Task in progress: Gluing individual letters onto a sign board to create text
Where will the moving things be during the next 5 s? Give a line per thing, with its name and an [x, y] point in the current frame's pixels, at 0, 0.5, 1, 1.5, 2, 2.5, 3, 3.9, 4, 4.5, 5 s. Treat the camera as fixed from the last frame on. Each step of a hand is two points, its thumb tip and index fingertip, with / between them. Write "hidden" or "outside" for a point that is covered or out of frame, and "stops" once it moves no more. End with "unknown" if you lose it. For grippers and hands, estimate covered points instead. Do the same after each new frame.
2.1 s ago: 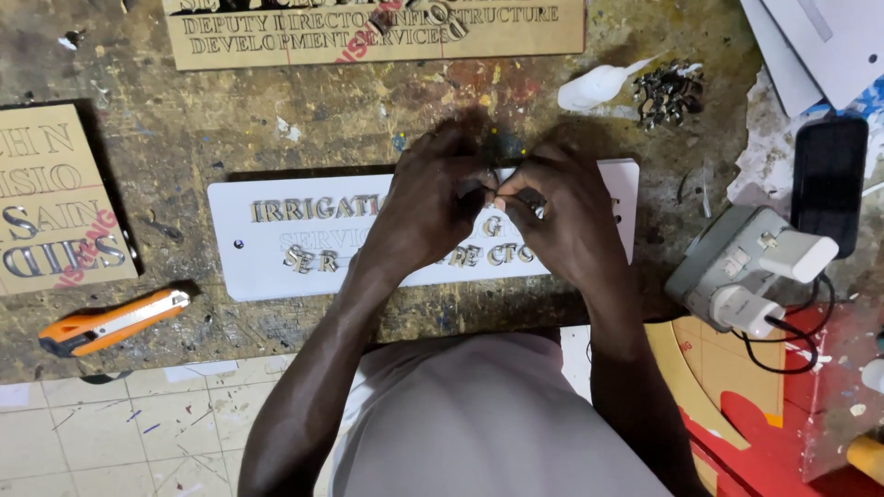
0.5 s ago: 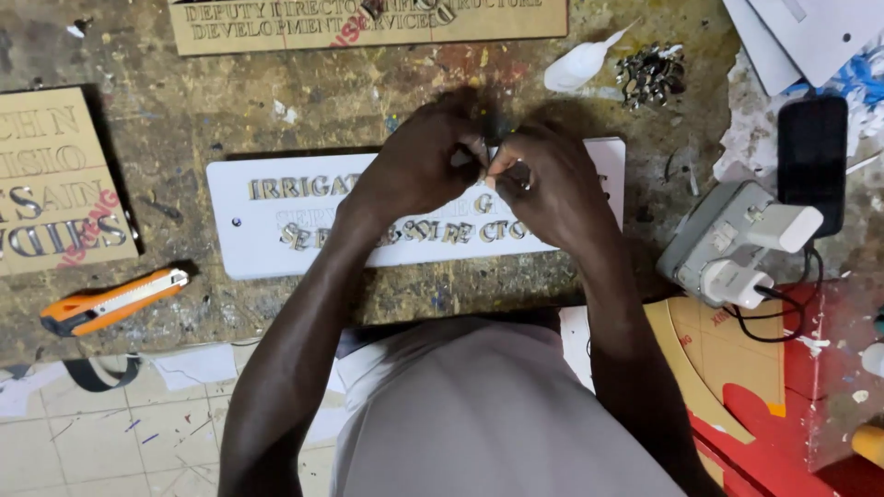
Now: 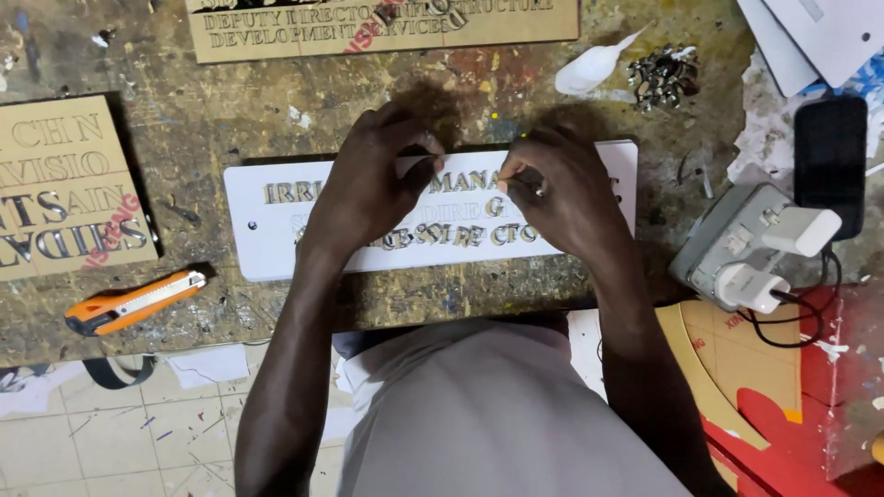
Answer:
left hand: [445, 163]/[452, 152] [449, 185]/[440, 165] [447, 183]/[446, 170] [449, 181]/[447, 167] [444, 180]/[438, 168] [448, 175]/[446, 166] [438, 174]/[437, 167] [445, 189]/[447, 167] [445, 190]/[444, 166] [438, 192]/[444, 165] [438, 194]/[445, 167]

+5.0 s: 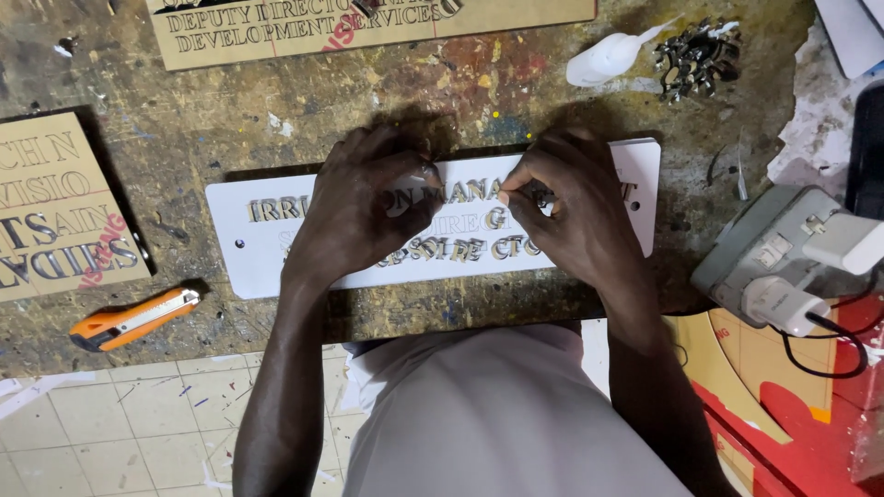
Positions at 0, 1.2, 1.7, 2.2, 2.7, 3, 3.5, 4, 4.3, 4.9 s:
left hand: [430, 209]/[436, 181] [421, 202]/[415, 195] [421, 200]/[423, 189] [429, 205]/[421, 186] [430, 205]/[424, 184] stops

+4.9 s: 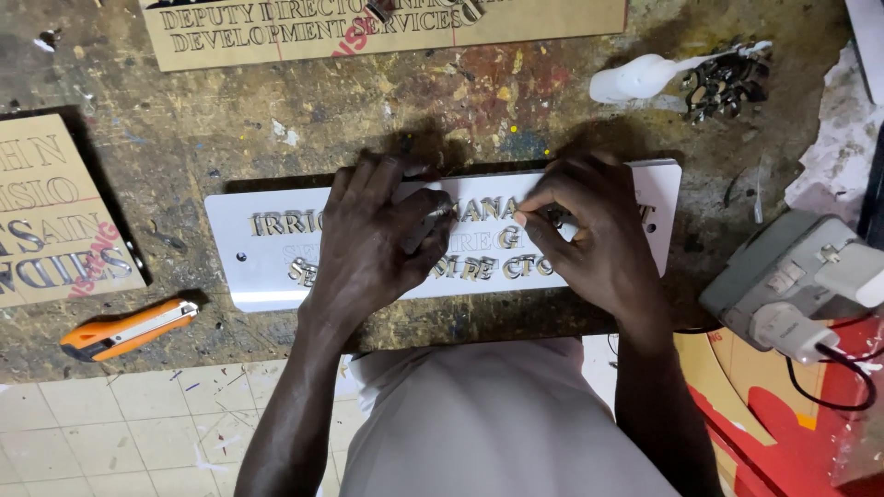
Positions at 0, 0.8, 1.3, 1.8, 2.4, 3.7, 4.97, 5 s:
right hand: [523, 214]/[527, 220] [523, 212]/[514, 212] [590, 193]/[584, 183] [661, 145]/[681, 108] [578, 194]/[572, 185] [514, 208]/[509, 199] [606, 110]/[661, 40] [603, 108]/[657, 35]

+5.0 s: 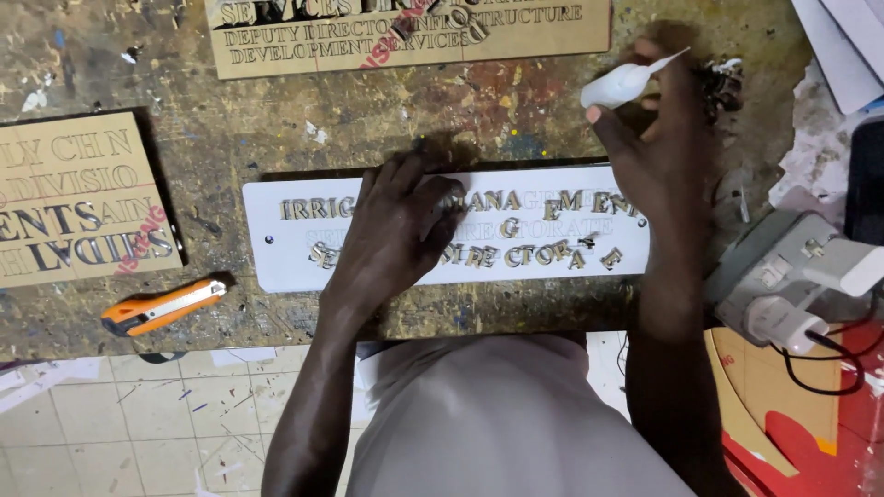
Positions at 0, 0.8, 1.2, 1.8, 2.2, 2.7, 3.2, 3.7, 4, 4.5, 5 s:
small white glue bottle with long nozzle: [617, 86] [606, 186] [580, 197] [567, 202] [564, 205] [565, 207] [565, 207] [615, 190] [632, 183] [627, 180] [614, 166]
right hand: [593, 110]/[635, 47] [582, 201]/[609, 164] [561, 204]/[579, 182] [546, 207]/[564, 183] [543, 212]/[560, 188] [543, 212]/[561, 190] [544, 211]/[562, 190] [602, 197]/[616, 176] [615, 190]/[631, 172] [615, 189]/[630, 164] [583, 174]/[619, 144]

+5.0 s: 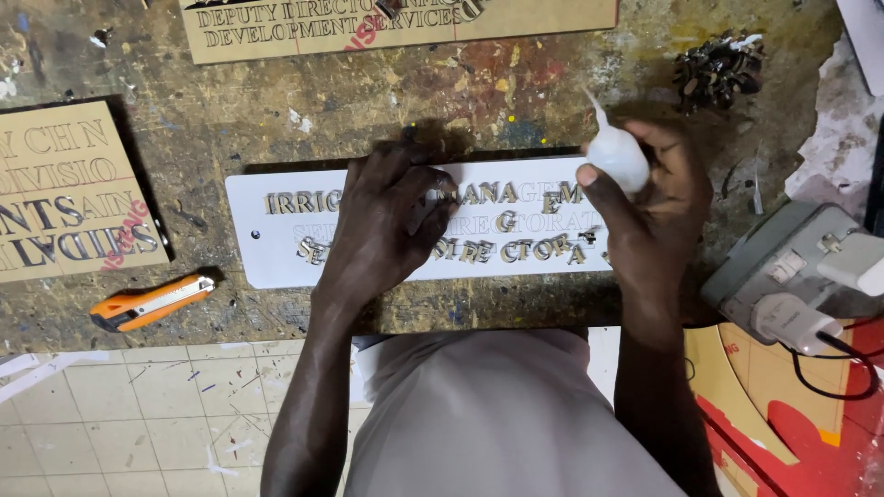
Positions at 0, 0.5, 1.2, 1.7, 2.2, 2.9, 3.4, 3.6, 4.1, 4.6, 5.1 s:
small white glue bottle with long nozzle: [617, 157] [610, 135] [574, 149] [563, 150] [558, 152] [556, 152] [608, 141] [626, 134] [572, 96] stops
right hand: [584, 166]/[623, 133] [584, 155]/[608, 93] [552, 154]/[568, 149] [538, 159]/[551, 142] [533, 160]/[546, 143] [528, 159]/[546, 144] [593, 147]/[611, 139] [600, 152]/[644, 119] [568, 118]/[581, 73] [632, 147]/[660, 106] [524, 197]/[511, 190]

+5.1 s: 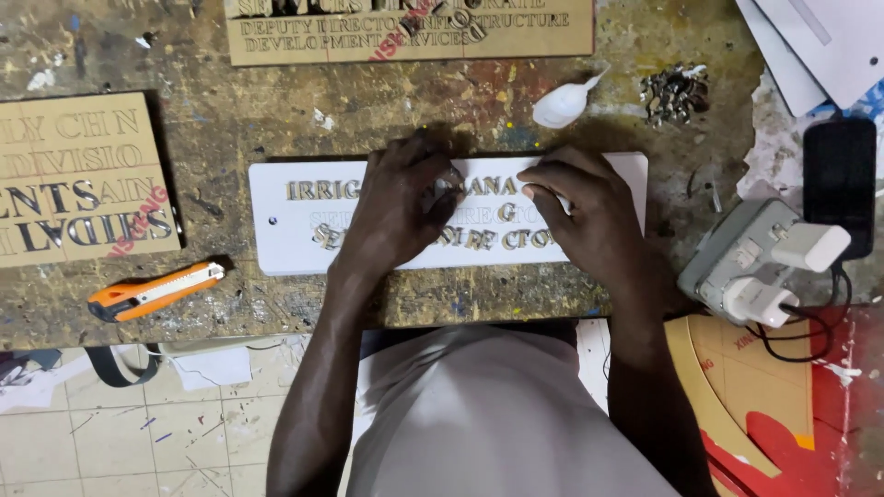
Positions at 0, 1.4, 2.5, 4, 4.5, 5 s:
left hand: [458, 201]/[460, 185] [457, 201]/[457, 187] [460, 199]/[457, 181] [460, 200]/[476, 159] [460, 200]/[475, 155] [456, 196]/[454, 186]
right hand: [526, 184]/[515, 178] [524, 184]/[509, 174] [513, 195]/[489, 195] [623, 201]/[613, 182] [616, 197]/[615, 173] [646, 190]/[657, 165]

